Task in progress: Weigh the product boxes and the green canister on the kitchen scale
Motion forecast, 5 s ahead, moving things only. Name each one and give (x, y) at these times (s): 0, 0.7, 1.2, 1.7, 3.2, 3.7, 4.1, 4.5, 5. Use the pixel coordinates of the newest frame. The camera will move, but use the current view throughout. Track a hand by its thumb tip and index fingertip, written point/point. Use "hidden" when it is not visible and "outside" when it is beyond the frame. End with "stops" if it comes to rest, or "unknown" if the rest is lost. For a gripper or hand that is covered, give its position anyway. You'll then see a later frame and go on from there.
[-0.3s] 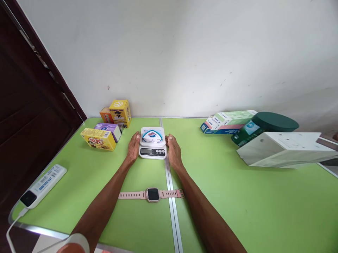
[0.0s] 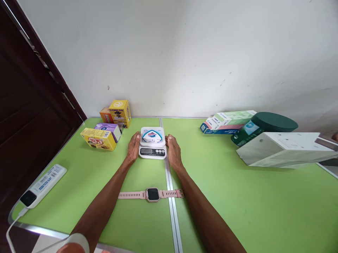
white and blue soap box: (153, 136) (153, 136) (149, 134) (153, 138) (222, 144) stops
flat yellow snack box: (99, 139) (99, 139) (99, 139) (99, 139) (100, 141) (106, 142) (126, 132) (156, 130) (155, 132)

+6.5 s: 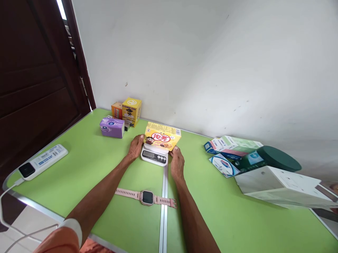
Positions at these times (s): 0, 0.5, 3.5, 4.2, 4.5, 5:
flat yellow snack box: (162, 136) (160, 132) (282, 204) stops
purple tissue pack: (112, 127) (112, 127) (154, 129) (163, 138) stops
left hand: (143, 134)/(146, 137) (153, 135)/(149, 128) (147, 119)/(146, 122) (133, 129)/(141, 130) stops

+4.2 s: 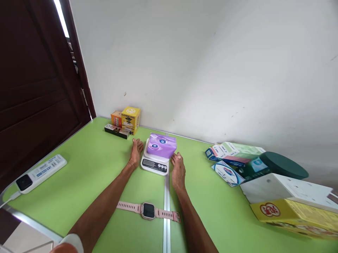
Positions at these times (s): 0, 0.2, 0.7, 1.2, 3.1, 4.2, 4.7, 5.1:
slim black and white box: (117, 131) (117, 131) (117, 131) (117, 131) (117, 131) (121, 132) (117, 144) (144, 140)
left hand: (132, 137)/(139, 138) (131, 138)/(140, 139) (133, 137)/(142, 139) (141, 140)/(143, 138) outside/(246, 229) (114, 125)/(111, 122) (102, 137)/(104, 136) (127, 133)/(128, 129)
right hand: (179, 156)/(177, 151) (181, 156)/(177, 152) (180, 157)/(175, 152) (173, 156)/(175, 151) (277, 246)/outside (123, 139)/(128, 130) (123, 150)/(126, 141) (152, 148)/(158, 139)

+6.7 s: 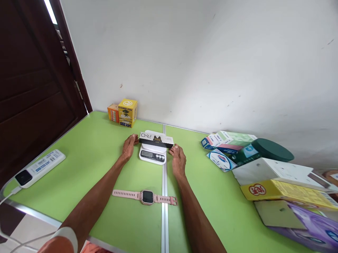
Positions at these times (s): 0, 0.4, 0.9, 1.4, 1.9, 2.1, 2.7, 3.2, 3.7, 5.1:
slim black and white box: (156, 139) (156, 139) (156, 139) (156, 139) (165, 140) (192, 157) outside (301, 243) (287, 224) hidden
left hand: (134, 133)/(138, 138) (135, 133)/(139, 138) (136, 133)/(140, 138) (144, 138)/(140, 132) (156, 141)/(151, 132) (180, 159)/(174, 150) (263, 252)/(248, 227) (276, 251)/(258, 220) (263, 227)/(249, 205) (132, 115)/(128, 99)
right hand: (176, 146)/(172, 144) (177, 146)/(171, 145) (177, 146)/(171, 145) (174, 145)/(174, 140) (187, 148)/(181, 141) (216, 167)/(210, 159) outside outside (319, 239)/(321, 231) (139, 138)/(136, 135)

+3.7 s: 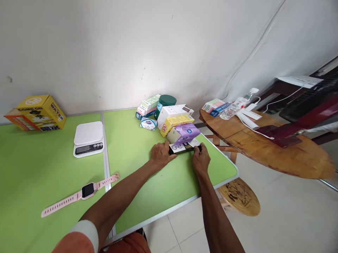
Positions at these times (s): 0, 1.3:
tall yellow WATER box: (42, 112) (50, 116)
left hand: (175, 156)/(168, 148) (52, 118)/(40, 100)
right hand: (195, 147)/(197, 141) (57, 141)/(53, 139)

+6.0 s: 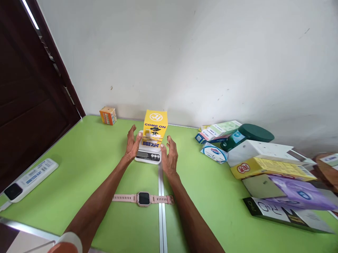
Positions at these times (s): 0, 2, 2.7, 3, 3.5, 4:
tall yellow WATER box: (155, 128) hidden (244, 170) stops
small orange box: (108, 115) (108, 115) (110, 115) (110, 116) (108, 139) (154, 128)

